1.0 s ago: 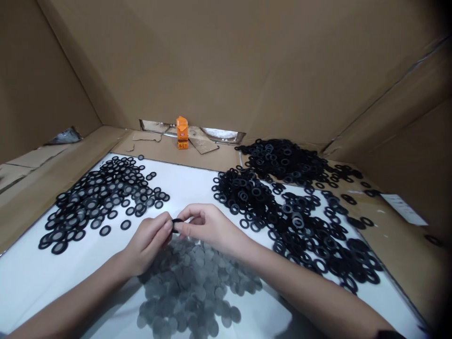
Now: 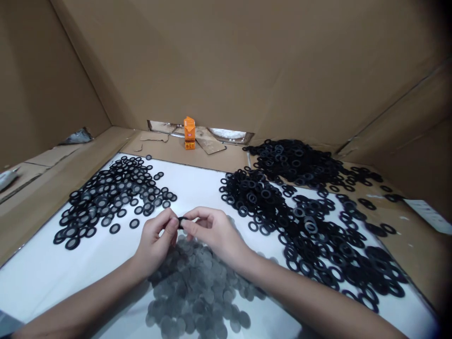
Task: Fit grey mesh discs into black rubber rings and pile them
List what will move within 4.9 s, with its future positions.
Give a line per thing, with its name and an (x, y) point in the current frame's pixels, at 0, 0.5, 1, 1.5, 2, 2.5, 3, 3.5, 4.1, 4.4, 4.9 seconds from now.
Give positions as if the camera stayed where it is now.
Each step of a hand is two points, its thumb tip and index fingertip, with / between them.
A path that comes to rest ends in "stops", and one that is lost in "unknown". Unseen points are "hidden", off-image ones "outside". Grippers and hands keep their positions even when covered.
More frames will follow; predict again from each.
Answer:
right hand: (181, 222)/(180, 223) (185, 216)/(185, 226) (183, 221)/(182, 224) (181, 224)/(180, 228) (185, 224)/(184, 230) (184, 226)/(184, 229) (183, 228)/(180, 231) (180, 222)/(182, 225) (183, 224)/(183, 229) (186, 220)/(184, 224) (191, 227)/(187, 230)

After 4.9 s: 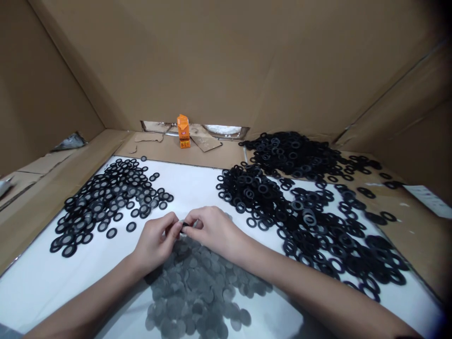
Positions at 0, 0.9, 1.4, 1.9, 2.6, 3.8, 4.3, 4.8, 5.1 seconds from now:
black rubber ring with grey mesh disc: (184, 226) (181, 223) (178, 222) (178, 225) (176, 222) (178, 216) (176, 208) (163, 198) (153, 196)
left hand: (180, 222)/(177, 235) (179, 220)/(177, 228) (172, 219)/(175, 230) (173, 221)/(173, 236) (173, 213)/(169, 229) (180, 223)/(175, 218) (176, 213)/(174, 204) (163, 202)/(163, 193) (155, 198)/(154, 189)
right hand: (187, 227)/(183, 231) (184, 224)/(179, 225) (175, 223)/(176, 228) (175, 229)/(176, 232) (176, 218)/(178, 230) (180, 214)/(181, 221) (195, 205)/(189, 201) (232, 197)/(230, 190) (230, 196)/(231, 197)

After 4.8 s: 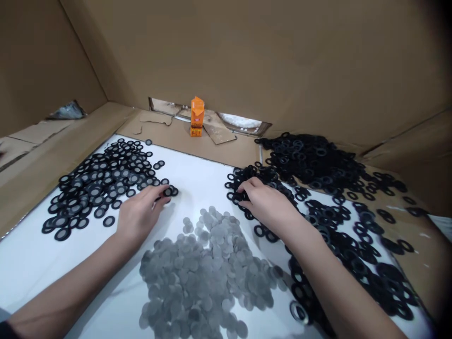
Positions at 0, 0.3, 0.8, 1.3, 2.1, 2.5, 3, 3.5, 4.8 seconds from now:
black rubber ring with grey mesh disc: (167, 192) (157, 188) hidden hidden hidden hidden hidden hidden hidden
black rubber ring: hidden hidden hidden (244, 189) (203, 240) (201, 261) (201, 270) (197, 259) (198, 261)
grey mesh disc: hidden hidden hidden hidden (198, 233) (201, 251) hidden hidden hidden
left hand: (167, 197)/(168, 187) (158, 190)/(158, 180) (181, 219)/(180, 219) (185, 230)/(186, 231) (202, 238)/(197, 228) (206, 266)/(188, 260) (202, 276)/(185, 271) (202, 262)/(187, 261) (197, 252)/(188, 265)
right hand: (243, 201)/(241, 192) (240, 199)/(240, 200) (244, 200)/(242, 203) (247, 192)/(243, 196) (213, 248)/(209, 253) (206, 277)/(209, 283) (195, 282)/(203, 278) (196, 262)/(201, 275) (202, 265)/(208, 279)

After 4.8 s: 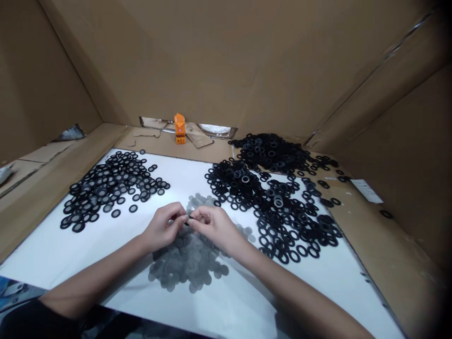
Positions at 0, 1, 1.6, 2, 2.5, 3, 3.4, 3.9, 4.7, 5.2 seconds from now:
left hand: (187, 215)/(182, 224) (184, 214)/(181, 228) (191, 218)/(184, 229) (185, 210)/(182, 223) (186, 211)/(181, 222) (189, 209)/(183, 220) (190, 211)/(185, 222) (186, 212)/(182, 228) (184, 209)/(174, 227) (187, 218)/(185, 206)
right hand: (191, 221)/(196, 228) (188, 212)/(190, 220) (194, 222)/(196, 227) (188, 212)/(189, 219) (190, 211)/(191, 217) (188, 216)/(191, 223) (193, 215)/(196, 221) (187, 216)/(187, 222) (184, 219)/(189, 223) (191, 210)/(190, 217)

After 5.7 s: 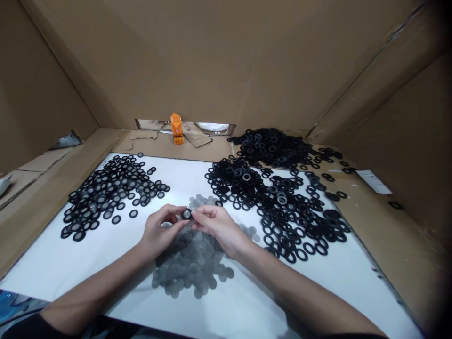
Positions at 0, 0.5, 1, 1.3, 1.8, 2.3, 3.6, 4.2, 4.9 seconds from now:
black rubber ring: (187, 214) (188, 215) (184, 210) (187, 212) (188, 220) (186, 221) (186, 216) (183, 223) (182, 217)
grey mesh disc: (187, 214) (188, 215) (184, 210) (187, 212) (188, 222) (186, 223) (186, 216) (183, 223) (182, 217)
left hand: (186, 220)/(184, 211) (187, 215)/(186, 212) (181, 206)/(179, 219) (183, 211)/(180, 225) (184, 218)/(181, 231) (182, 219)/(177, 233) (180, 221)/(183, 215) (184, 227)/(187, 212) (177, 219)/(188, 209)
right hand: (192, 211)/(191, 218) (191, 212)/(193, 223) (188, 211)/(186, 220) (188, 213)/(188, 219) (186, 220)/(191, 225) (184, 223)/(188, 224) (188, 218)/(188, 212) (186, 219)/(190, 226) (186, 215)/(186, 218)

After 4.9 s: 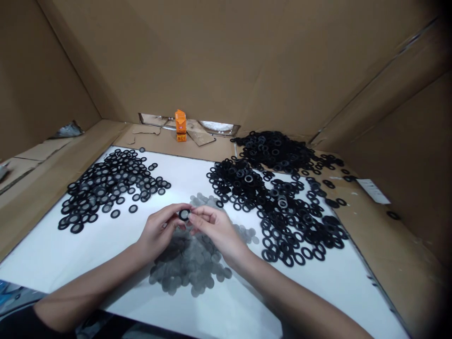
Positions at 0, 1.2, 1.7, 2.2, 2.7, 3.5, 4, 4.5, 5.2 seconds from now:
grey mesh disc: (184, 215) (186, 213) (187, 221) (187, 219) (187, 219) (190, 220) (190, 221) (189, 223) (184, 214)
left hand: (178, 217)/(190, 207) (187, 218)/(188, 207) (187, 213)/(183, 221) (186, 218)/(189, 206) (187, 225)/(190, 212) (189, 217)/(184, 224) (187, 217)/(182, 229) (185, 218)/(178, 233) (180, 210)/(176, 225)
right hand: (188, 214)/(188, 216) (190, 213)/(190, 220) (192, 222)/(191, 226) (191, 217)/(194, 226) (191, 217)/(197, 227) (196, 219)/(193, 220) (190, 219)/(191, 225) (186, 221)/(187, 228) (189, 213)/(187, 224)

